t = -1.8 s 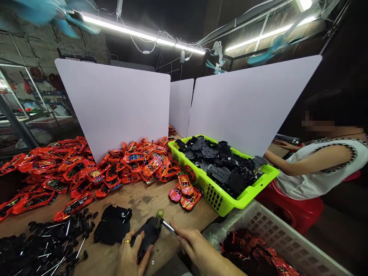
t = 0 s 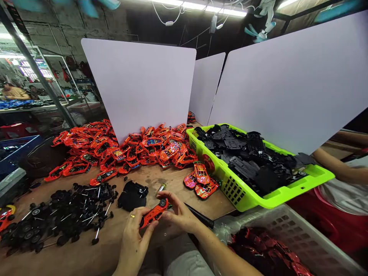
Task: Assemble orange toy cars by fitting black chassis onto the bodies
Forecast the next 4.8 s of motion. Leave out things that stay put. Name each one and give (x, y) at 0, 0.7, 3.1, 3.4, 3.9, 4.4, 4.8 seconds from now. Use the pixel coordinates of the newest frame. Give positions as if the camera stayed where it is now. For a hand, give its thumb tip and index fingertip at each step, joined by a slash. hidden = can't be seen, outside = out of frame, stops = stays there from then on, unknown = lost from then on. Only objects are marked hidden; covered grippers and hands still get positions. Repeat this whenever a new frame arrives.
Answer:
assembled orange toy car: (154, 214) (185, 187) (186, 179) stops
black toy car chassis: (130, 202) (130, 202) (149, 210) (152, 209) (150, 189) (143, 193) (141, 198)
orange toy car body: hidden hidden hidden hidden (175, 148) (143, 182) (145, 189)
metal axle with black wheels: hidden hidden (147, 193) (150, 193) (148, 179) hidden hidden
left hand: (156, 218)/(153, 213) (185, 198)/(180, 186) (141, 193)/(140, 188) (147, 190)/(152, 189) (143, 179)/(152, 177) (129, 184)/(141, 176) (128, 189)/(142, 178)

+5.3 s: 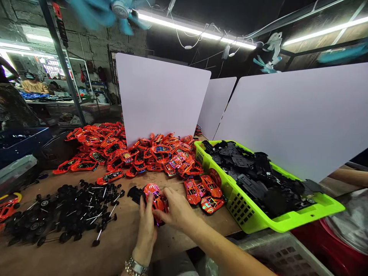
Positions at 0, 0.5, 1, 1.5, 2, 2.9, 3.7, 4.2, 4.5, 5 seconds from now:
small hammer with black grip: (191, 218) (191, 218) (191, 218) (191, 218) (191, 218) (191, 218) (191, 218) (191, 218) (191, 218) (184, 214)
black toy car chassis: (153, 212) hidden hidden hidden hidden hidden hidden hidden (149, 233) (159, 225)
orange toy car body: (156, 202) (163, 229) (156, 222) (155, 221) (154, 222) (156, 226) (156, 215) (145, 223) (149, 241) hidden
left hand: (152, 193)/(148, 189) (163, 210)/(161, 206) (155, 218)/(153, 218) (155, 220)/(152, 224) (156, 219)/(155, 219) (157, 226)/(158, 224) (159, 221)/(153, 206) (145, 226)/(141, 222) (151, 244)/(147, 227) (158, 233)/(159, 222)
right hand: (155, 213)/(160, 200) (163, 209)/(160, 205) (167, 215)/(166, 203) (157, 222)/(156, 214) (158, 219)/(158, 216) (159, 224)/(157, 208) (163, 218)/(158, 212) (146, 234)/(145, 219) (155, 237)/(151, 228) (185, 216)/(180, 212)

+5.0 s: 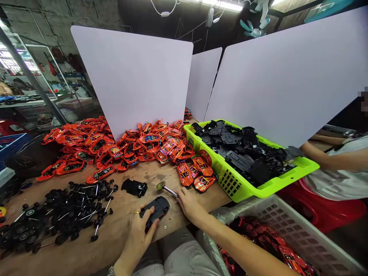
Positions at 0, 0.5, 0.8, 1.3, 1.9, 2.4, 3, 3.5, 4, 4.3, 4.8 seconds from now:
small hammer with black grip: (178, 197) (183, 203) (189, 205) (186, 197) (176, 197) stops
orange toy car body: hidden hidden hidden hidden (149, 212) (154, 212) (160, 207) (193, 171) (194, 174) stops
black toy car chassis: (134, 188) (134, 188) (134, 188) (134, 188) (134, 188) (134, 188) (134, 188) (134, 188) (133, 190) (82, 205) (107, 201)
left hand: (154, 219)/(154, 209) (156, 216)/(155, 206) (157, 215)/(156, 206) (158, 215)/(157, 205) (135, 207)/(144, 208) (153, 220)/(147, 209) (163, 209)/(158, 207) (157, 189)/(159, 181) (131, 182)/(123, 176) (77, 193)/(74, 195) (107, 193)/(105, 191)
right hand: (179, 199)/(174, 196) (179, 207)/(171, 195) (185, 212)/(177, 198) (183, 205)/(175, 191) (168, 201)/(162, 187) (162, 210)/(154, 201) (167, 201)/(168, 184) (191, 163)/(193, 150) (139, 199)/(134, 184) (106, 222)/(101, 220) (123, 191)/(119, 192)

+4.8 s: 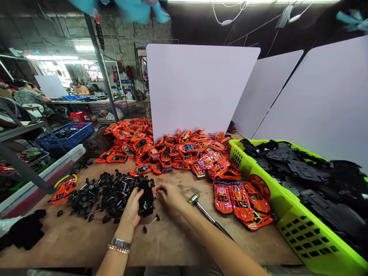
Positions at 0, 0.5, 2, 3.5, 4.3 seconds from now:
black toy car chassis: (145, 196) (149, 195) (161, 229) (197, 197) hidden
orange toy car body: hidden hidden hidden (213, 191) (204, 223)
metal axle with black wheels: hidden (175, 189) (167, 192) hidden hidden
left hand: (147, 189)/(146, 187) (150, 188)/(148, 185) (163, 212)/(165, 209) (193, 179)/(202, 178) (198, 209)/(192, 198)
right hand: (159, 191)/(155, 191) (176, 188)/(173, 186) (168, 198)/(172, 179) (215, 200)/(212, 177) (214, 221)/(211, 197)

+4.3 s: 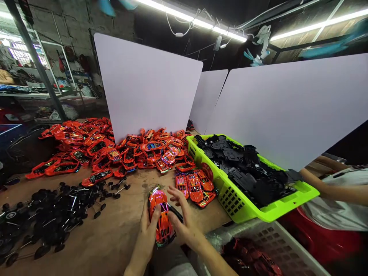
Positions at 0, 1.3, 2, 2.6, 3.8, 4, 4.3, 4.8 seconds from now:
orange toy car body: (161, 217) (162, 231) (154, 226) (160, 216) (161, 213) (160, 219) (161, 228) (155, 224)
left hand: (156, 205)/(153, 196) (165, 239)/(158, 226) (159, 231)/(153, 223) (149, 204)/(158, 197) (155, 203)/(158, 196) (157, 207)/(156, 201) (159, 211)/(156, 206) (159, 221)/(157, 216)
right hand: (168, 213)/(167, 191) (172, 221)/(167, 218) (161, 222)/(164, 204) (156, 212)/(157, 197) (158, 217)/(159, 199) (158, 227)/(159, 204) (158, 206)/(157, 200) (157, 215)/(156, 209)

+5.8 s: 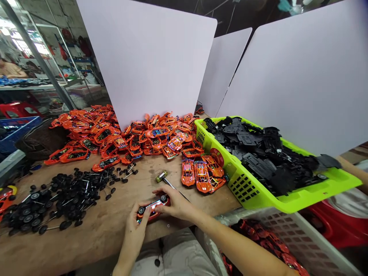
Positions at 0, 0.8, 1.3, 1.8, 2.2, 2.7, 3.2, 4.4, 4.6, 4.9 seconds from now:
small hammer with black grip: (177, 191) (177, 191) (177, 191) (177, 191) (177, 191) (177, 191) (177, 191) (180, 206) (178, 219) (177, 221)
orange toy car body: (153, 209) (148, 207) (149, 215) (150, 215) (150, 215) (147, 211) (137, 216) hidden hidden hidden
left hand: (151, 206)/(152, 204) (150, 213)/(144, 204) (148, 215)/(149, 212) (148, 214)/(147, 213) (147, 216)/(146, 214) (136, 215)/(134, 204) (136, 218)/(132, 212) (147, 219)/(147, 206) stops
right hand: (154, 210)/(153, 193) (160, 204)/(157, 198) (150, 216)/(148, 198) (150, 209)/(152, 208) (150, 211)/(151, 209) (147, 213)/(150, 206) (136, 222)/(139, 216) (182, 213)/(174, 196) (180, 222)/(171, 203) (178, 224)/(170, 202)

